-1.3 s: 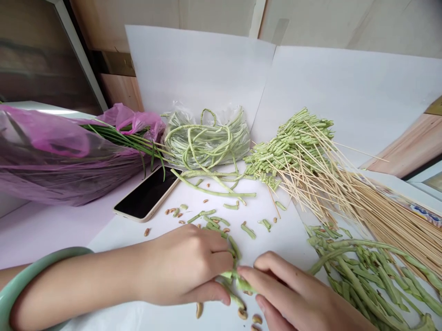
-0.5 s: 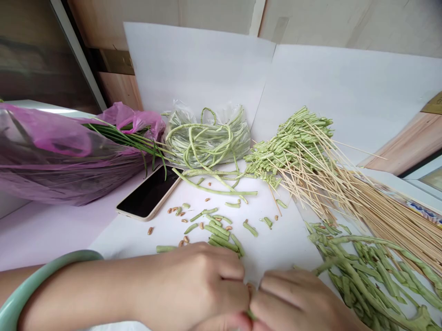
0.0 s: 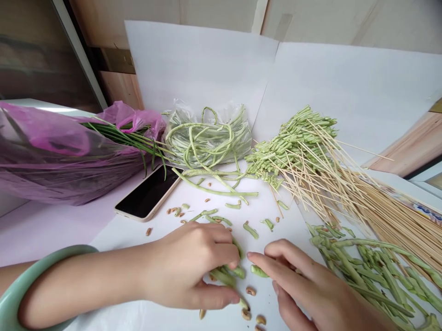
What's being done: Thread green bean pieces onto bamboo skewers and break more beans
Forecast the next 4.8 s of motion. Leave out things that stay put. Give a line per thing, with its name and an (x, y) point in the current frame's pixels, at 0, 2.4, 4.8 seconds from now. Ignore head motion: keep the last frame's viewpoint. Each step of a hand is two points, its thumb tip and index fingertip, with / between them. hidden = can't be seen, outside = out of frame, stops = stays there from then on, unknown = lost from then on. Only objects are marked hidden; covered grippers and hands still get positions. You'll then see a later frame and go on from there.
long green bean: (262, 271) (295, 285) hidden
left hand: (237, 298)/(234, 276) (251, 321)/(223, 306) unknown
right hand: (288, 280)/(252, 265) (258, 296)/(250, 293) unknown

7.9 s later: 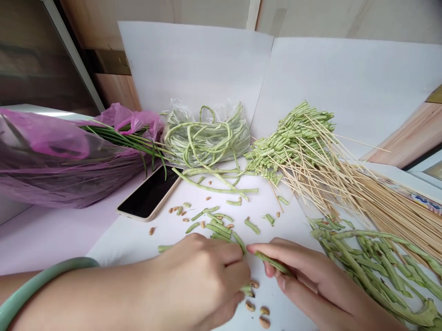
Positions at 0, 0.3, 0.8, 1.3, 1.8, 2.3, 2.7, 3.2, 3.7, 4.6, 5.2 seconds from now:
long green bean: (274, 263) (258, 264) (249, 270) (250, 265) (253, 256) (256, 255) (257, 256) (258, 264) (263, 261) hidden hidden
left hand: (241, 293)/(234, 297) (233, 274)/(230, 277) (242, 270)/(235, 277) (243, 267)/(242, 267) (236, 256)/(246, 262) (238, 250)/(248, 260) (240, 253)/(246, 271) (245, 269)/(246, 293) (248, 281)/(260, 272) (242, 267)/(247, 277) (222, 194)/(233, 188)
right hand: (273, 268)/(246, 251) (266, 270)/(241, 241) (258, 281)/(248, 256) (260, 272)/(251, 262) (265, 253)/(256, 253) (270, 254)/(260, 254) (271, 253)/(266, 253) (275, 259)/(267, 254) (280, 254)/(274, 258) (405, 178)/(392, 171) (354, 188)/(344, 182)

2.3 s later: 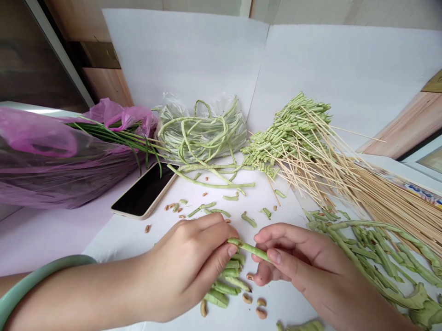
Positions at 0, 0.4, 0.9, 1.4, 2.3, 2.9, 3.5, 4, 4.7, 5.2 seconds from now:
long green bean: (210, 185) (210, 185) (210, 185) (210, 185) (210, 185) (217, 180) (309, 160) (355, 211) (298, 242) (327, 271)
left hand: (232, 245)/(244, 254) (235, 247)/(241, 265) (240, 263)/(242, 287) (243, 275)/(256, 265) (237, 261)/(244, 271) (218, 189)/(229, 184) (300, 181)/(292, 184) unknown
right hand: (264, 248)/(255, 248) (266, 246)/(261, 246) (269, 252)/(262, 248) (275, 247)/(269, 251) (399, 167)/(387, 160) (349, 179)/(340, 173) (327, 203)/(321, 182) (348, 216)/(320, 206) (316, 240)/(290, 235) (308, 299)/(299, 309)

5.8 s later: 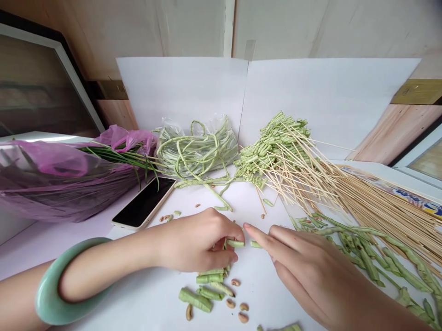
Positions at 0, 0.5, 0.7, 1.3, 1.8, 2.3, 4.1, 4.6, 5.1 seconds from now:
long green bean: (258, 245) (270, 237) (264, 248) (312, 239) (260, 291) (249, 266) (322, 330) hidden hidden
left hand: (231, 258)/(237, 259) (249, 265)/(255, 221) (261, 261)/(252, 253) (271, 329)/outside (242, 237)/(228, 284) (255, 240)/(239, 270) (336, 281)/(303, 322) unknown
right hand: (282, 249)/(247, 227) (276, 235)/(262, 228) (267, 245)/(259, 250) (264, 296)/(280, 329) (258, 305)/(243, 290) (253, 252)/(233, 250) unknown

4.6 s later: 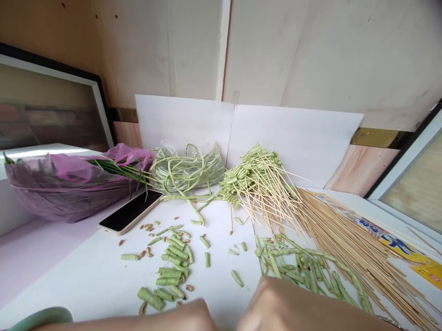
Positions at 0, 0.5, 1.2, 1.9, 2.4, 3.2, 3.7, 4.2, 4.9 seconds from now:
long green bean: hidden hidden (224, 255) (231, 261) (222, 250) (232, 259) stops
right hand: outside (252, 313)/(287, 314) (225, 262)/(225, 257) (223, 267)/(233, 280) (233, 249)/(212, 237) (252, 199)/(226, 202) (282, 186)/(236, 184) (284, 183)/(239, 184) (266, 199)/(265, 203)

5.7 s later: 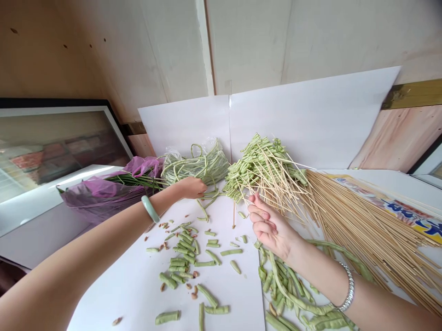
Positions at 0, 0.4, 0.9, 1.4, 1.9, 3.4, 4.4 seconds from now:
long green bean: (207, 195) (205, 191) (212, 174) (227, 212) (236, 211) (247, 219) (257, 209)
left hand: (208, 196)/(210, 191) (206, 188)/(207, 184) (211, 178)/(209, 181) (233, 215)/(233, 219) (243, 209)/(240, 222) (222, 258)/(199, 250) (228, 221)/(227, 232)
right hand: (253, 193)/(253, 199) (254, 191)/(254, 198) (252, 190)/(247, 192) (253, 189)/(249, 191) (249, 192)/(249, 198) (239, 274)/(244, 260) (229, 222)/(233, 222)

